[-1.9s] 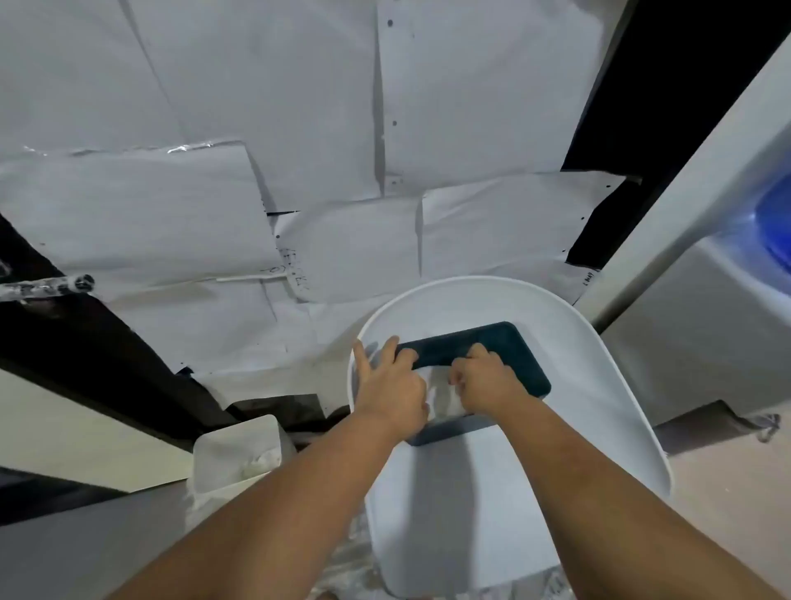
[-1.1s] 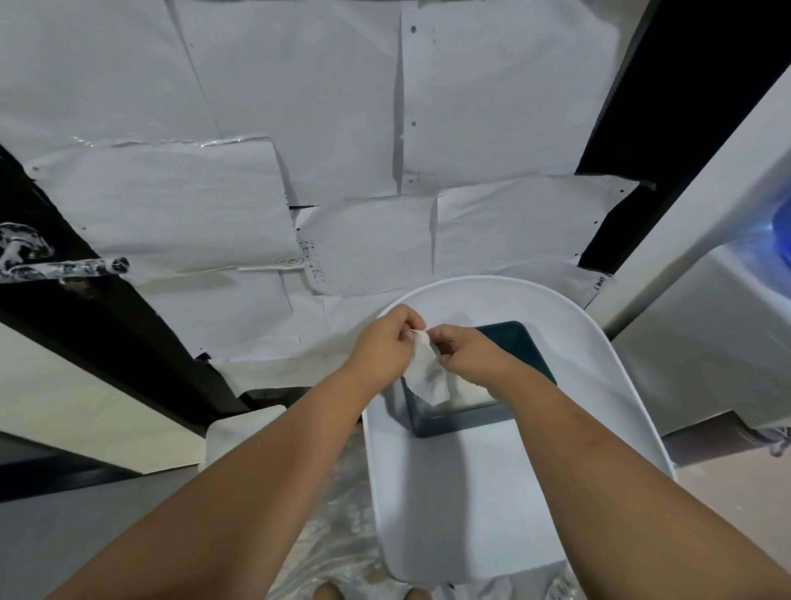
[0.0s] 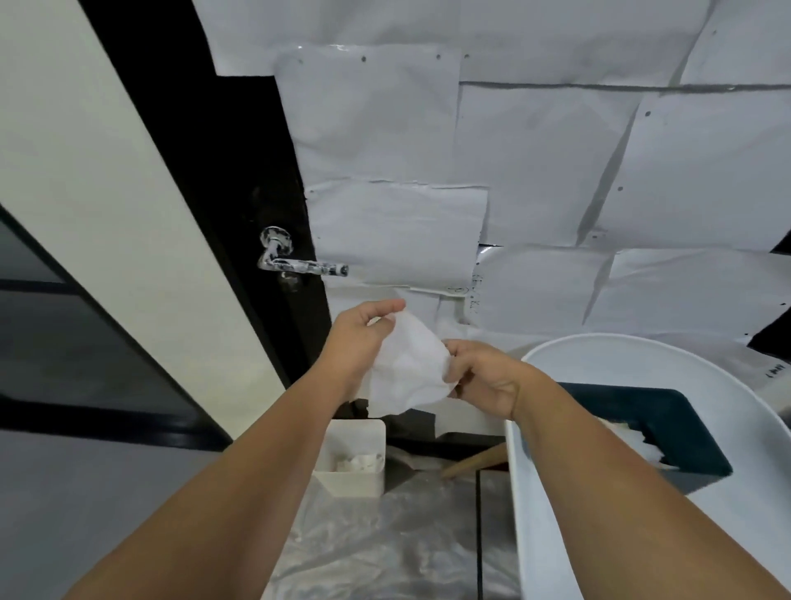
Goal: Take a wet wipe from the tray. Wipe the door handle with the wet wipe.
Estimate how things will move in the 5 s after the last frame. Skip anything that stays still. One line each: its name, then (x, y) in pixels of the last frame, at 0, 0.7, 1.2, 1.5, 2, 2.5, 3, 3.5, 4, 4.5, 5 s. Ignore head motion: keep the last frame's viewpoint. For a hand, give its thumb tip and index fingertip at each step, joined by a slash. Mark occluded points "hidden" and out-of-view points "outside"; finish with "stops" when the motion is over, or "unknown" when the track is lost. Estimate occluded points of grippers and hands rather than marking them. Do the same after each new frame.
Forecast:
white wet wipe: (407, 364) (312, 331) (336, 293) (357, 285) (334, 271) (354, 262) (334, 262) (342, 257) (327, 270) (314, 279) (308, 273)
left hand: (392, 315)/(407, 302) (258, 289)/(270, 282) (235, 245)/(242, 234) (190, 177)/(181, 144) (171, 98)/(110, 36) (168, 94)/(113, 36) (156, 79)/(105, 18) (159, 83)/(111, 30) (156, 83)/(114, 32) stops
right hand: (447, 383)/(424, 363) (327, 307)/(324, 305) (346, 255)/(348, 253) (368, 241)/(366, 241) (328, 262)/(340, 255) (357, 257)/(350, 269) (343, 271)/(339, 249) (345, 251)/(350, 244) (345, 276)/(334, 277) (341, 278)/(324, 279) (337, 285)/(323, 284)

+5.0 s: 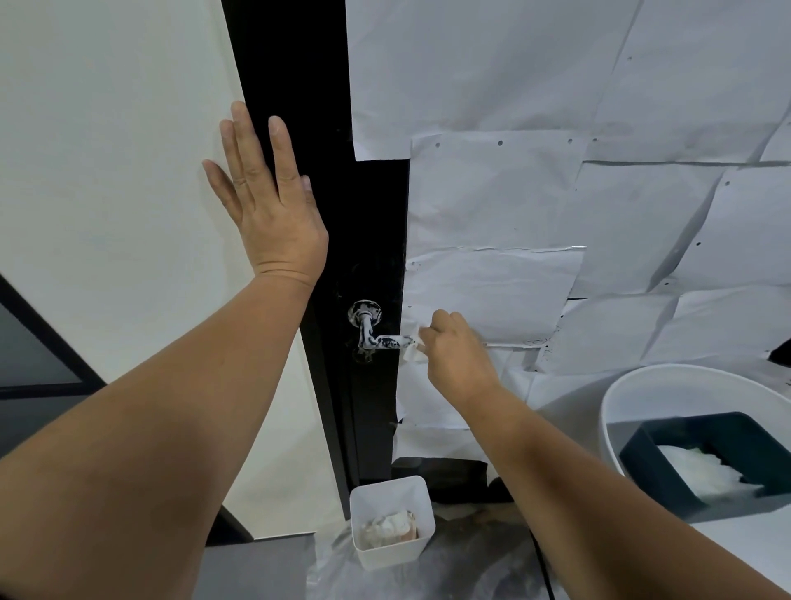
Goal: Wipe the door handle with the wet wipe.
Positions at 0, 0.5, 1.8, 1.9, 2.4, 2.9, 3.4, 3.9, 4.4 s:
white wet wipe: (413, 346) (428, 338) (416, 336) (408, 339) (386, 333) (379, 380) (355, 371) (374, 378) (351, 368)
right hand: (444, 356)/(436, 357) (444, 378)/(420, 362) (442, 368)/(422, 353) (435, 360)/(419, 353) (413, 357)/(393, 346) (396, 387)/(391, 364) (365, 378)/(354, 354) (393, 387)/(383, 369) (361, 383)/(352, 359)

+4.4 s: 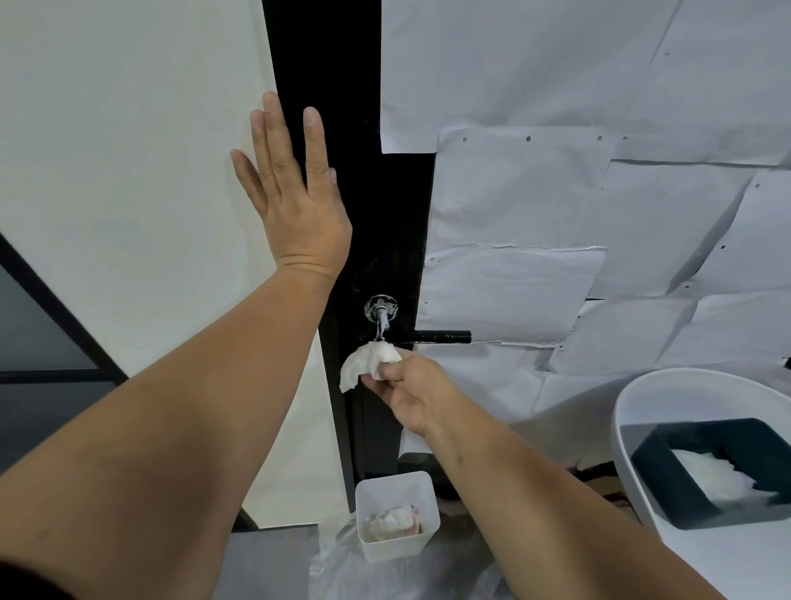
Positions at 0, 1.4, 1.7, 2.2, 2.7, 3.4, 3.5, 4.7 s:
white wet wipe: (367, 362) (405, 333) (387, 359) (408, 357) (402, 363) (416, 348) (404, 362) (371, 317)
left hand: (308, 167)/(296, 118) (311, 167)/(299, 118) (310, 170)/(297, 119) (324, 192)/(301, 128) (324, 194)/(302, 129) (321, 166)/(292, 87) (322, 148)/(292, 68) (305, 154)/(307, 85)
right hand: (378, 378)/(369, 353) (427, 335)/(414, 330) (406, 345)/(393, 346) (418, 369)/(401, 353) (413, 373)/(402, 356) (412, 330)/(415, 345) (410, 319)/(413, 335) (380, 315)/(364, 297)

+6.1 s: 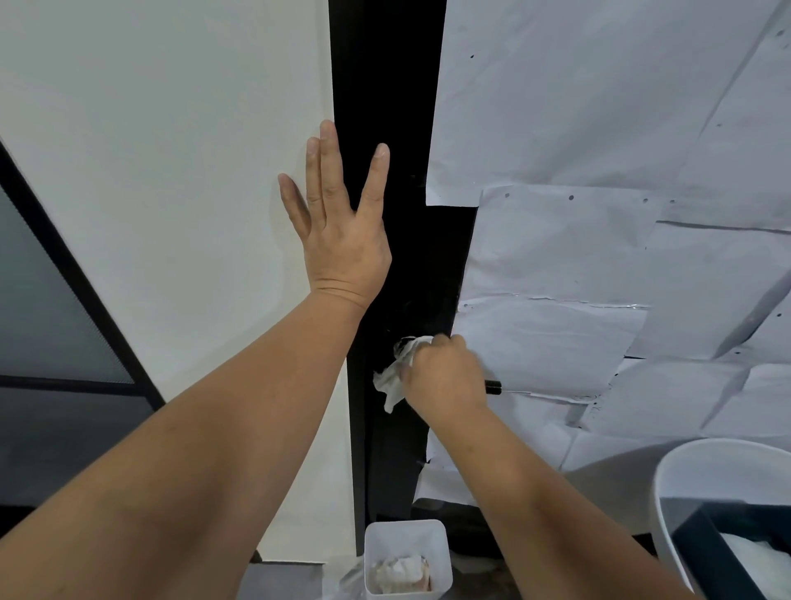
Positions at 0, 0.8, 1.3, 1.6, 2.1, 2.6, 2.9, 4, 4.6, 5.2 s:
white wet wipe: (397, 374) (393, 365) (407, 357) (403, 352) (410, 351) (403, 356) (403, 357) (418, 388) (405, 415) (413, 394)
left hand: (346, 202)/(364, 144) (348, 202)/(366, 146) (347, 205)/(367, 148) (346, 205)/(370, 146) (343, 206)/(366, 146) (345, 207)/(369, 145) (340, 207)/(366, 145) (353, 252)/(370, 199) (362, 340)/(360, 306) (374, 336)/(385, 337)
right hand: (411, 364)/(422, 360) (411, 359)/(416, 378) (439, 364)/(439, 374) (421, 352)/(414, 346) (408, 384)/(400, 375) (406, 381)/(398, 360) (410, 385)/(400, 363) (461, 406)/(440, 392) (422, 425)/(398, 413) (431, 349)/(399, 364)

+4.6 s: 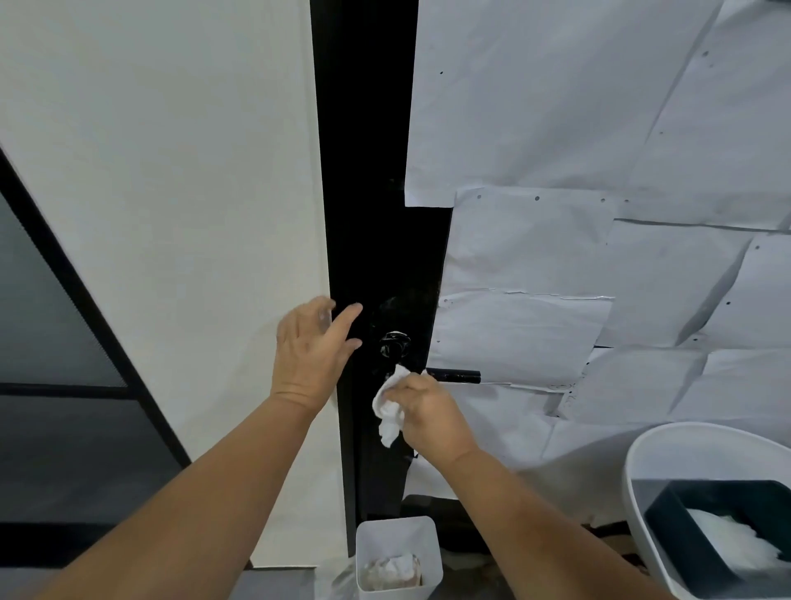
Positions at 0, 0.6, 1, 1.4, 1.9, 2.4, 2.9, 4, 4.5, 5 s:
white wet wipe: (391, 405) (398, 383) (379, 377) (381, 337) (399, 330) (412, 345) (404, 339) (410, 339) (402, 338) (398, 333)
left hand: (349, 336)/(347, 302) (360, 330)/(371, 331) (362, 346)/(363, 358) (362, 300)/(366, 315) (387, 337)/(395, 320) (386, 359)/(401, 332) (381, 337)/(385, 337) (395, 335)/(391, 336) (394, 337)/(373, 344) (390, 330)/(384, 350)
right hand: (407, 413)/(384, 403) (413, 340)/(384, 355) (417, 360)/(409, 368) (443, 384)/(427, 364) (446, 386)/(426, 363) stops

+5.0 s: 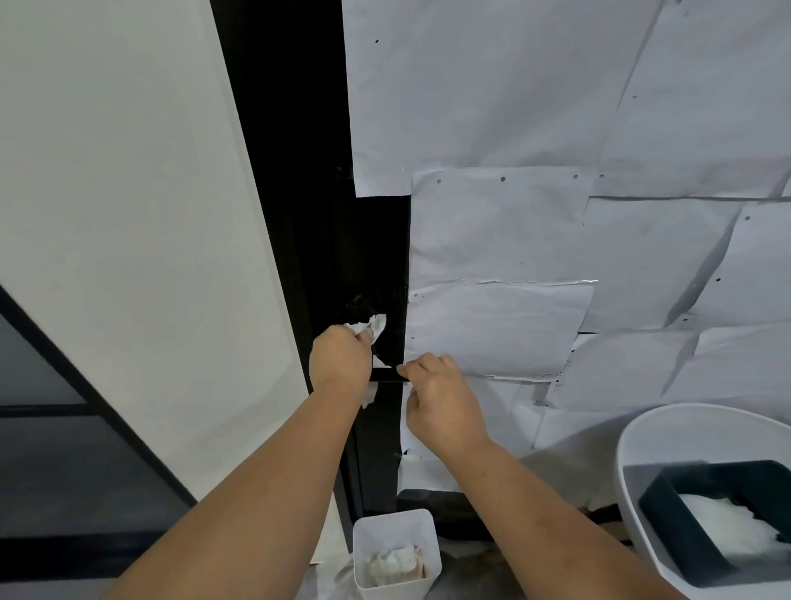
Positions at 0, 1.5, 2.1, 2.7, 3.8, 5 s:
white wet wipe: (370, 332) (346, 349) (360, 356) (369, 346) (359, 336) (398, 351)
left hand: (361, 329)/(356, 351) (353, 353)/(350, 353) (370, 359)/(367, 362) (372, 347)/(375, 352) (357, 344)/(348, 328) (297, 311)/(311, 296)
right hand: (422, 391)/(400, 365) (426, 393)/(400, 363) (426, 395)/(400, 363) (425, 394)/(399, 364) (422, 395)/(399, 361) (417, 325)/(413, 326)

